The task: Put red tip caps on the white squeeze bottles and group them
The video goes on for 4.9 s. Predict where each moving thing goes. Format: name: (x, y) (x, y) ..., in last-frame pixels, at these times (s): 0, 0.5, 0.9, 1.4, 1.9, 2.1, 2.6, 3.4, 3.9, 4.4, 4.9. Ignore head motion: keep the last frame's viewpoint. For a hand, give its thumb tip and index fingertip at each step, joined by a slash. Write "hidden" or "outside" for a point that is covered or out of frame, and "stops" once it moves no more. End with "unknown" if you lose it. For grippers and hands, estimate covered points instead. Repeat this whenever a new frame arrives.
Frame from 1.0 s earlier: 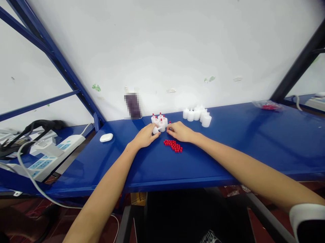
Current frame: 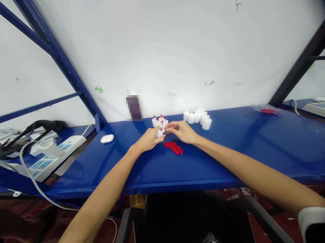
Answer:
white squeeze bottle: (207, 124) (207, 124) (207, 124) (207, 124) (207, 124) (207, 124) (206, 124) (174, 119) (163, 123) (161, 127) (157, 129)
left hand: (165, 136)/(163, 136) (167, 136)/(164, 135) (168, 135)/(166, 132) (163, 132)/(161, 130) (163, 132)/(161, 130) (164, 133)/(162, 131) (164, 133)/(162, 133) (167, 134)/(165, 121) (166, 134)/(162, 115) (164, 133)/(162, 118) (162, 132)/(161, 126)
right hand: (166, 131)/(164, 131) (167, 128)/(170, 135) (168, 126)/(173, 134) (172, 121)/(175, 126) (170, 120)/(170, 124) (169, 123)/(169, 122) (202, 114)/(205, 113) (171, 125)/(175, 117) (163, 128)/(164, 118) (160, 132)/(160, 123) (169, 134)/(168, 133)

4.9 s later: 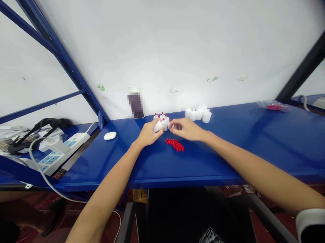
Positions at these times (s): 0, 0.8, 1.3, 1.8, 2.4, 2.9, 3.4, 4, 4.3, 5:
red tip cap: hidden hidden (169, 131) (168, 123) (166, 126) hidden hidden hidden hidden hidden
left hand: (163, 129)/(163, 123) (162, 130)/(161, 124) (163, 133)/(162, 128) (164, 132)/(163, 129) (165, 133)/(164, 129) (170, 130)/(166, 124) (164, 128)/(161, 124) (164, 128)/(162, 126) stops
right hand: (171, 130)/(169, 130) (170, 133)/(169, 135) (170, 133)/(171, 135) (167, 123)/(168, 124) (166, 125)/(167, 130) (168, 120)/(172, 127) (170, 117)/(175, 121) (169, 121)/(174, 123) (169, 140)/(169, 141) (166, 135)/(166, 134)

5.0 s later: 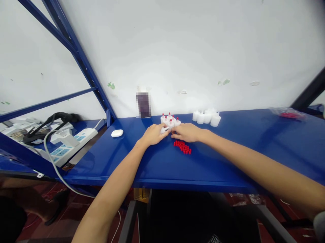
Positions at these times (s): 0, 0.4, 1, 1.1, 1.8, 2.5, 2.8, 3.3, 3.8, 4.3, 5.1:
white squeeze bottle: (165, 130) (165, 130) (167, 130) (167, 129) (176, 131) hidden hidden hidden hidden hidden (175, 131)
left hand: (170, 132)/(168, 130) (171, 132)/(168, 131) (173, 132)/(169, 129) (174, 131)/(170, 129) (165, 131)/(161, 133) (165, 131)/(162, 134) stops
right hand: (173, 136)/(172, 136) (171, 126)/(172, 129) (171, 127)/(173, 132) (171, 126)/(172, 132) (176, 132)/(180, 134) (174, 142)/(175, 141) (172, 141)/(176, 140) (175, 140)/(176, 140) (175, 141)/(176, 140) (177, 140)/(176, 140) (182, 140)/(178, 140)

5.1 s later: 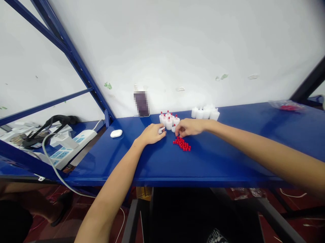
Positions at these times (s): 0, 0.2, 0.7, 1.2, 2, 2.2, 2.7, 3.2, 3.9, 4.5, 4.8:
red tip cap: (177, 136) (177, 136) (171, 122) hidden hidden hidden hidden hidden hidden hidden hidden
left hand: (165, 133)/(164, 133) (165, 133)/(165, 132) (170, 131)/(168, 131) (168, 130)/(168, 131) (163, 127)/(162, 124) (161, 127)/(162, 126) (163, 127)/(166, 127) (164, 127)/(164, 128) (164, 129)/(165, 127) (167, 130)/(170, 125) (169, 131)/(170, 127)
right hand: (182, 137)/(178, 137) (179, 137)/(178, 138) (171, 127)/(172, 129) (169, 127)/(172, 131) (178, 120)/(184, 123) (174, 122)/(181, 124) (172, 121)/(176, 124) (171, 120)/(172, 120) (172, 128)/(170, 128) (175, 127)/(171, 125) (176, 127)/(175, 127)

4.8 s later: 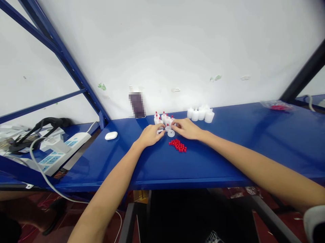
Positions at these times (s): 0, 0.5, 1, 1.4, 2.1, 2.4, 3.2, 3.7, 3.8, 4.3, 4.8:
white squeeze bottle: (160, 129) (159, 126) (158, 126) (161, 130) (159, 127) (157, 126) (158, 129) (163, 130) (163, 130) (160, 126) (159, 121)
red tip cap: hidden hidden hidden hidden hidden hidden (176, 139) (168, 129) (168, 129) (164, 123) (160, 117)
left hand: (165, 132)/(166, 129) (162, 129)/(163, 126) (161, 129)/(161, 127) (170, 134)/(169, 131) (163, 130)/(163, 130) (160, 128)/(159, 126) (161, 133)/(162, 131) (168, 131)/(168, 129) (168, 132)/(169, 129) (162, 128)/(166, 118) (160, 125)/(163, 113)
right hand: (171, 128)/(171, 129) (171, 121)/(168, 121) (170, 127)/(167, 126) (172, 129)/(169, 129) (174, 135)/(170, 133) (175, 131)/(169, 129) (178, 138)/(175, 140) (169, 129)/(168, 129) (169, 130)/(168, 131) (162, 124)/(163, 129) (158, 119)/(161, 125)

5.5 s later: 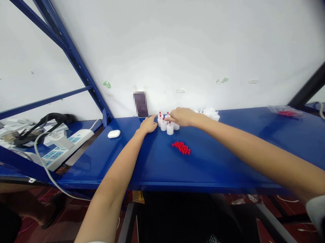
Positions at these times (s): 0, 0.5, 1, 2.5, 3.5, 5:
white squeeze bottle: (215, 117) (215, 117) (215, 117) (165, 124) (161, 129) (164, 133)
left hand: (156, 124)/(157, 116) (155, 127)/(156, 127) (161, 133)/(167, 130) (168, 130)/(162, 111) (166, 130)/(165, 125) (167, 135)/(167, 134)

